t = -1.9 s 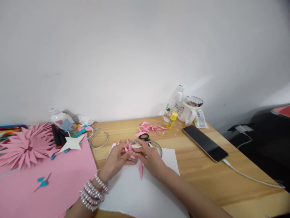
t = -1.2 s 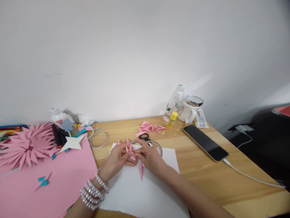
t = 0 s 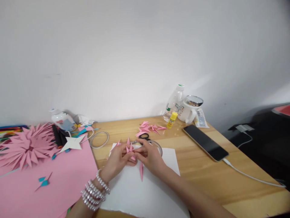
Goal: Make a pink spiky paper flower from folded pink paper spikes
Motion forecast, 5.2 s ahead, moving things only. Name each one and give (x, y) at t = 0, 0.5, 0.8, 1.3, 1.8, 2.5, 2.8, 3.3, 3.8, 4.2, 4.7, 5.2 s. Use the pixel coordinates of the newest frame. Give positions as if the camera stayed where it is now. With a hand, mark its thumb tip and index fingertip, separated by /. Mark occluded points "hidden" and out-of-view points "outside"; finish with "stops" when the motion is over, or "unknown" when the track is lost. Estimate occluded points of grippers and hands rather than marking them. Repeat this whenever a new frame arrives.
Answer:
left hand: (138, 153)/(135, 151) (137, 152)/(135, 151) (138, 151)/(134, 152) (138, 152)/(136, 154) (138, 153)/(136, 154) (138, 152)/(136, 154) (137, 153)/(135, 155) (136, 152)/(134, 157) stops
right hand: (136, 154)/(134, 141) (137, 154)/(136, 141) (137, 155)/(135, 140) (137, 156)/(134, 140) (137, 154)/(139, 140) (138, 152)/(139, 137) (137, 154)/(139, 135) (138, 155)/(139, 135) (136, 155)/(138, 137) (136, 155)/(136, 139) (136, 155)/(136, 140) (139, 152)/(138, 138)

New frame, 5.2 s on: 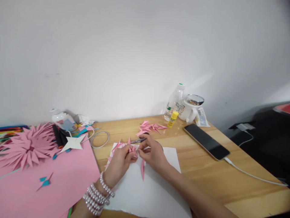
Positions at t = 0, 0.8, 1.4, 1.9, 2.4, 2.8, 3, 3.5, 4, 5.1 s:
small cluster of pink paper spikes: (133, 150) (134, 151) (134, 151) (134, 151) (135, 152) (134, 153) (134, 153) (134, 152) (133, 148) (114, 140)
left hand: (137, 151)/(136, 157) (135, 152)/(136, 158) (136, 152)/(137, 158) (136, 153)/(138, 156) (135, 154)/(138, 155) (136, 155)/(137, 157) (135, 155)/(138, 157) (138, 155)/(138, 156) (138, 150)/(137, 150) (121, 137)/(116, 137)
right hand: (140, 151)/(139, 137) (140, 153)/(141, 138) (140, 153)/(140, 137) (140, 153)/(140, 138) (140, 153)/(141, 140) (139, 155)/(142, 140) (141, 154)/(143, 140) (140, 154)/(139, 138) (147, 142)/(148, 134) (150, 167)/(134, 139)

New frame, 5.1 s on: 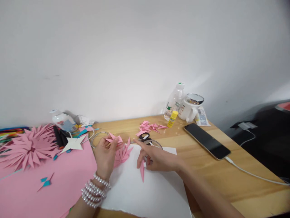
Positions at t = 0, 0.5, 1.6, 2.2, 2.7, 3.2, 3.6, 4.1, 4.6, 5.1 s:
small cluster of pink paper spikes: (114, 140) (125, 142) (132, 145) (132, 146) (133, 147) (133, 148) (133, 147) (132, 147) (132, 146) (130, 145)
folded pink paper spike: (142, 171) (140, 139) (137, 142) (138, 143) (138, 145) (139, 147) (138, 145) (137, 145) (137, 144) (134, 142)
left hand: (120, 137)/(116, 137) (130, 142)/(127, 139) (137, 148)/(136, 147) (137, 148)/(136, 149) (137, 150)/(135, 153) (138, 152)/(135, 155) (137, 150)/(136, 153) (136, 149)/(133, 154) (135, 147)/(135, 152) (133, 146)/(133, 151)
right hand: (150, 167)/(134, 139) (143, 139)/(144, 126) (139, 145)/(142, 132) (138, 146)/(141, 133) (137, 150)/(139, 137) (136, 153)/(138, 141) (136, 148)/(138, 139) (135, 155)/(138, 136) (137, 152)/(139, 130) (136, 153)/(141, 132)

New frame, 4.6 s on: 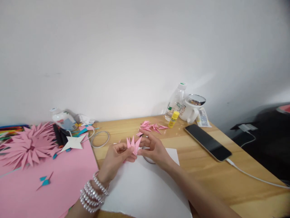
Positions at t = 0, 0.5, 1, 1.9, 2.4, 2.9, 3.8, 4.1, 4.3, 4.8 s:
right hand: (138, 152)/(140, 130) (137, 153)/(143, 132) (139, 152)/(142, 135) (137, 152)/(144, 131) (141, 143)/(148, 131) (140, 146)/(146, 130) (142, 147)/(145, 130) (138, 148)/(143, 133) (137, 149)/(141, 134) (137, 150)/(141, 135)

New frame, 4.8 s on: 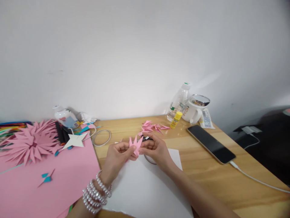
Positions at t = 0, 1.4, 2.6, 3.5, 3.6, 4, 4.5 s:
right hand: (139, 150)/(143, 134) (139, 149)/(141, 136) (142, 149)/(142, 139) (142, 149)/(139, 140) (142, 149)/(140, 139) stops

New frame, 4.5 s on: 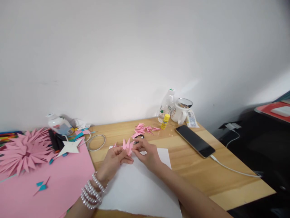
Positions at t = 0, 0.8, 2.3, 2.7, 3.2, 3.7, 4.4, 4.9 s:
small cluster of pink paper spikes: (128, 147) (126, 151) (128, 146) (127, 144) (129, 145) (127, 144) (128, 148) (112, 139)
folded pink paper spike: (131, 145) hidden (132, 143) (131, 142) (132, 142) (131, 142) (132, 146) (117, 139)
left hand: (131, 149)/(131, 155) (132, 152)/(129, 160) (134, 151)/(130, 156) (132, 148)/(130, 154) (133, 150)/(131, 153) (131, 149)/(130, 153) (133, 151)/(132, 151) (118, 140)/(117, 139)
right hand: (135, 150)/(133, 141) (130, 158)/(124, 148) (135, 152)/(136, 138) (136, 149)/(139, 136) (135, 151)/(137, 139) (136, 148)/(140, 135) (136, 145)/(139, 136) (148, 138)/(154, 129)

